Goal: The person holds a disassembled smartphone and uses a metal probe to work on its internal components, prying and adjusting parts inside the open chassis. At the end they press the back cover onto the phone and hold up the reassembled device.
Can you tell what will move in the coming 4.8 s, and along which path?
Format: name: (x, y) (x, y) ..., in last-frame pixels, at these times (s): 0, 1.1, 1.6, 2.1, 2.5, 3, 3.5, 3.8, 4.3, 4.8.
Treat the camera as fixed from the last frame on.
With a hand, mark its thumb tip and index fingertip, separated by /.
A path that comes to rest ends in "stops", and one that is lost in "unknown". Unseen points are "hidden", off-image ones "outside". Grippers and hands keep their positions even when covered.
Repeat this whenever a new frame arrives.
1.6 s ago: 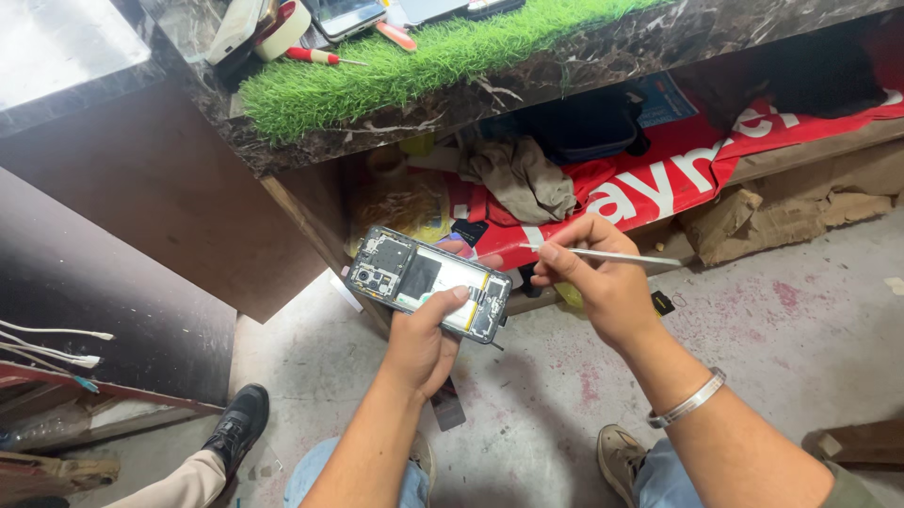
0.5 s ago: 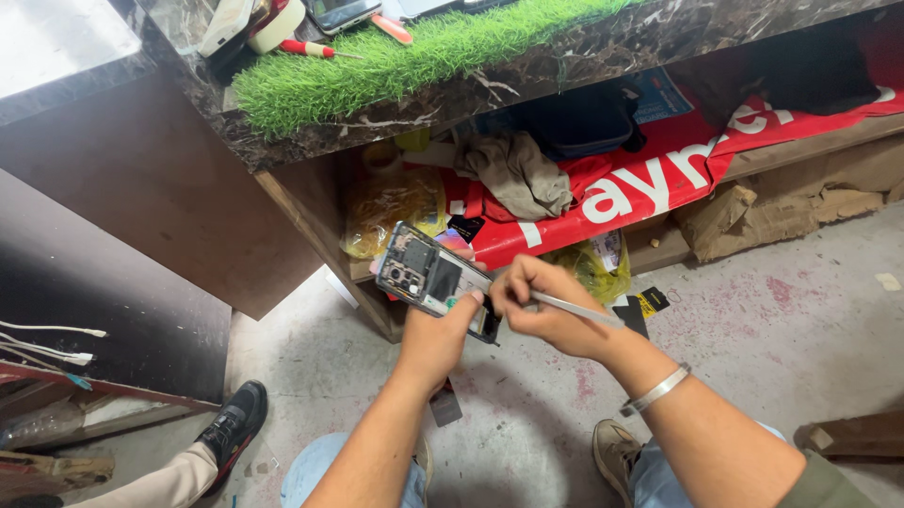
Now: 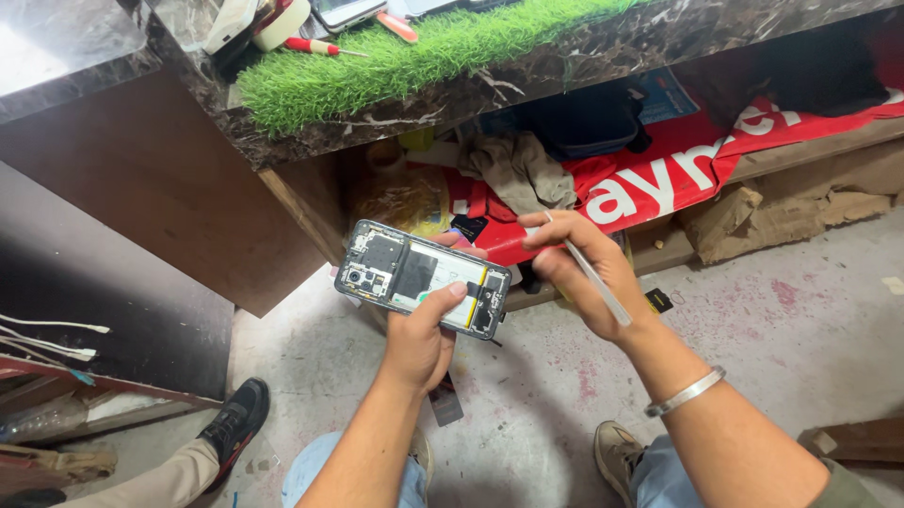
disassembled smartphone: (422, 279) (428, 282) (436, 288) (434, 283) (432, 280) (443, 287) (458, 294) (457, 292) (458, 284) (443, 285)
thin metal probe: (588, 270) (559, 306) (563, 292) (586, 282) (593, 286) (569, 296) (554, 322) (545, 324) (588, 272) (593, 269)
left hand: (459, 285)/(452, 236) (466, 297)/(467, 246) (474, 302)/(475, 252) (468, 295)/(470, 242) (468, 294)/(462, 240) (483, 303)/(481, 250) (491, 309)/(498, 270) (489, 309)/(494, 267) (489, 304)/(487, 265) (476, 285)/(458, 227)
right hand: (540, 261)/(535, 243) (507, 291)/(521, 288) (506, 289)/(510, 281) (529, 283)/(545, 277) (532, 288)/(548, 281) (507, 290)/(524, 277) (513, 297)/(535, 298) (507, 302)/(526, 297) (528, 276)/(559, 272) (540, 263)/(567, 257)

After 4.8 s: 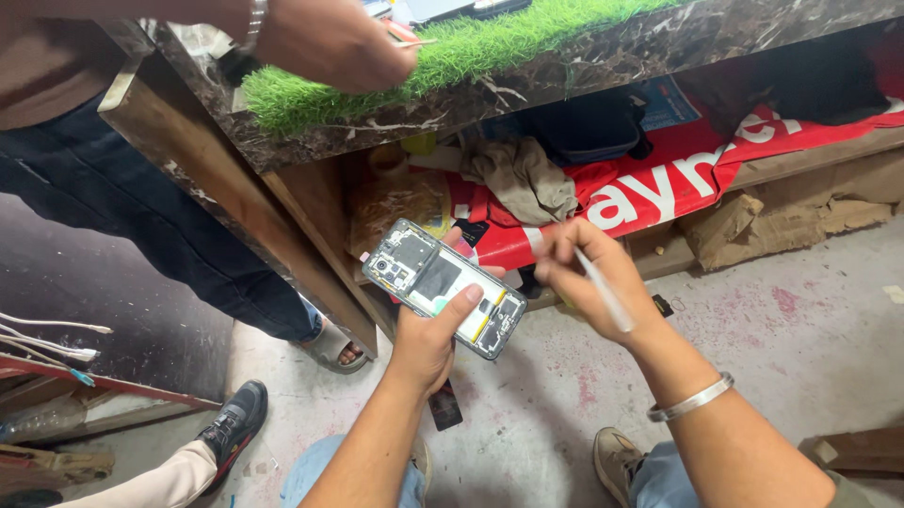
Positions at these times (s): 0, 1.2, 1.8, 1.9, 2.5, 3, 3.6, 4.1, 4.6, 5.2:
thin metal probe: (593, 275) (554, 308) (557, 302) (556, 301) (553, 304) (560, 297) (548, 308) (547, 304) (553, 297) (574, 286)
left hand: (476, 290)/(460, 232) (468, 285)/(462, 235) (461, 286)/(455, 236) (467, 288)/(462, 238) (460, 288)/(454, 239) (461, 287)/(453, 240) (470, 291)/(462, 245) (474, 296)/(468, 250) (474, 294)/(468, 249) (485, 298)/(472, 244)
right hand: (540, 269)/(568, 263) (508, 296)/(510, 290) (505, 296)/(506, 288) (503, 295)/(505, 289) (503, 296)/(505, 289) (506, 295)/(514, 294) (498, 294)/(500, 289) (499, 294)/(509, 295) (501, 289)/(517, 289) (522, 271)/(515, 265)

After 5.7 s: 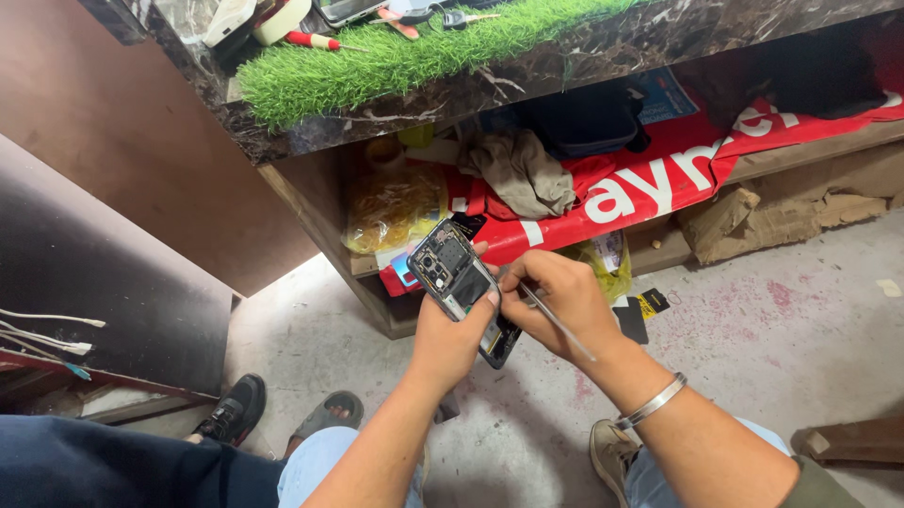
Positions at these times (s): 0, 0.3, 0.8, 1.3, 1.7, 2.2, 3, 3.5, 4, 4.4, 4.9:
disassembled smartphone: (463, 291) (466, 295) (463, 292) (447, 282) (441, 281) (448, 282) (446, 284) (451, 286) (464, 293) (454, 285) (477, 302)
thin metal probe: (549, 315) (539, 322) (556, 313) (591, 277) (610, 255) (589, 277) (546, 293) stops
left hand: (495, 296)/(483, 248) (495, 299)/(482, 251) (488, 295)/(479, 246) (470, 284)/(460, 234) (461, 282)/(458, 226) (460, 271)/(462, 228) (454, 270)/(463, 229) (463, 275)/(470, 238) (477, 281)/(481, 243) (462, 273)/(474, 234) (488, 288)/(494, 259)
right hand: (506, 289)/(514, 280) (500, 301)/(511, 285) (501, 298)/(520, 286) (522, 291)/(543, 278) (525, 267)/(557, 254) (549, 235)/(542, 255) (508, 284)/(515, 282) (505, 282)/(511, 283) (506, 277)/(512, 275) (508, 282)/(523, 285) (506, 274)/(511, 272)

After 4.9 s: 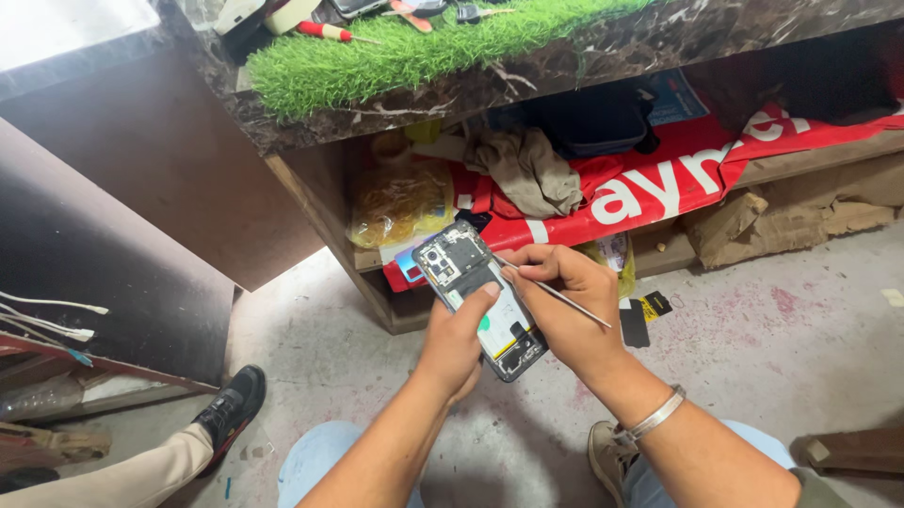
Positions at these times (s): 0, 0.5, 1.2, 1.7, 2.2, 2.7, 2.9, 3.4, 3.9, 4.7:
disassembled smartphone: (480, 301) (475, 297) (475, 296) (454, 287) (473, 297) (464, 292) (480, 300) (488, 305) (478, 299) (498, 314)
thin metal probe: (554, 292) (550, 290) (553, 293) (552, 297) (551, 293) (551, 295) (556, 296) (556, 290) (546, 299) (590, 266)
left hand: (492, 287)/(498, 258) (482, 281)/(486, 248) (482, 281)/(488, 247) (468, 278)/(479, 243) (479, 280)/(486, 247) (474, 278)/(481, 247) (491, 291)/(498, 259) (498, 295)/(499, 267) (490, 295)/(500, 274) (504, 306)/(527, 268)
right hand: (510, 274)/(516, 271) (509, 278)/(523, 284) (512, 280)/(530, 286) (506, 291)/(528, 298) (513, 280)/(525, 284) (509, 280)/(529, 288) (512, 275)/(527, 281) (513, 268)/(537, 280) (507, 273)/(531, 282) (545, 252)/(566, 248)

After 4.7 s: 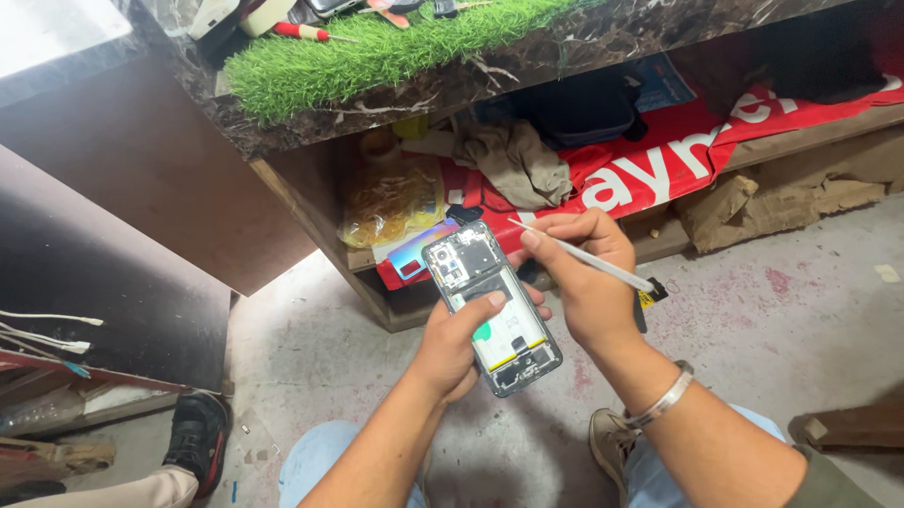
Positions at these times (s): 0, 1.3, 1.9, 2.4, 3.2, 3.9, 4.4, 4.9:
disassembled smartphone: (492, 308) (497, 307) (505, 313) (496, 309) (493, 301) (508, 315) (492, 309) (485, 306)
thin metal probe: (581, 255) (565, 283) (567, 276) (600, 247) (556, 277) (551, 275) (549, 277) (547, 285)
left hand: (497, 299)/(519, 260) (491, 286)/(498, 255) (499, 288)/(504, 257) (491, 283)/(502, 253) (483, 279)/(490, 253) (501, 287)/(502, 259) (490, 284)/(494, 251) (482, 279)/(490, 253)
right hand: (536, 244)/(557, 238) (511, 256)/(530, 250) (520, 241)/(541, 244) (579, 218)/(557, 217) (517, 259)/(520, 249) (513, 254)/(522, 253) (513, 255)/(519, 252) (510, 267)/(515, 266)

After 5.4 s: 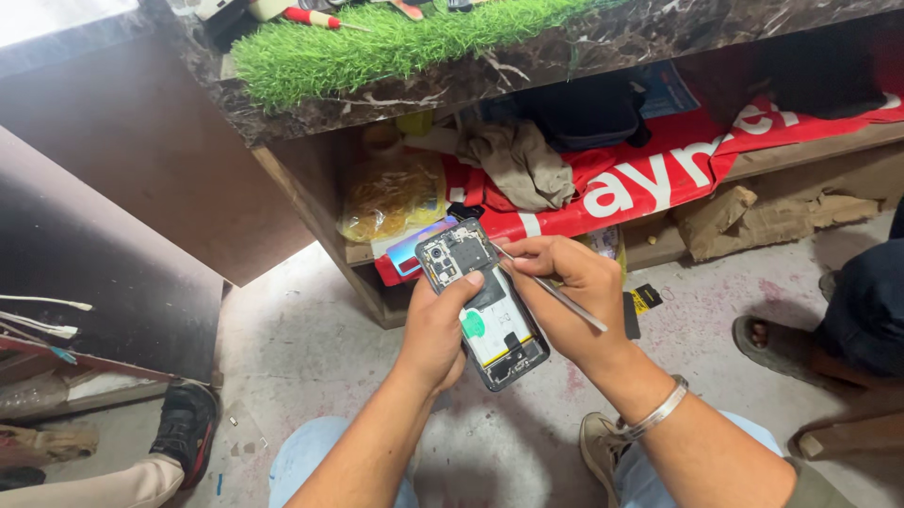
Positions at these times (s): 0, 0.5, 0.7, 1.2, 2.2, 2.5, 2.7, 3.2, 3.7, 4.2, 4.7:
disassembled smartphone: (483, 305) (486, 307) (480, 304) (489, 306) (505, 310) (504, 311) (502, 317) (499, 314) (488, 307) (494, 315) (493, 306)
thin metal probe: (548, 286) (544, 283) (544, 288) (578, 272) (562, 275) (562, 272) (548, 282) (569, 268) (650, 213) (622, 269) (563, 282)
left hand: (478, 278)/(489, 249) (480, 278)/(483, 249) (476, 279)/(483, 248) (485, 283)/(499, 246) (500, 285)/(506, 257) (505, 289)/(508, 260) (505, 293)/(507, 266) (501, 290)/(508, 265) (485, 279)/(498, 246) (492, 288)/(509, 253) (493, 283)/(482, 231)
right hand: (511, 265)/(518, 263) (511, 264)/(515, 259) (509, 267)/(518, 270) (535, 239)/(522, 233) (517, 249)/(553, 267) (519, 252)/(554, 267) (513, 261)/(540, 268) (528, 254)/(545, 252) (639, 214)/(648, 208) (584, 215)/(567, 225) (523, 257)/(533, 256)

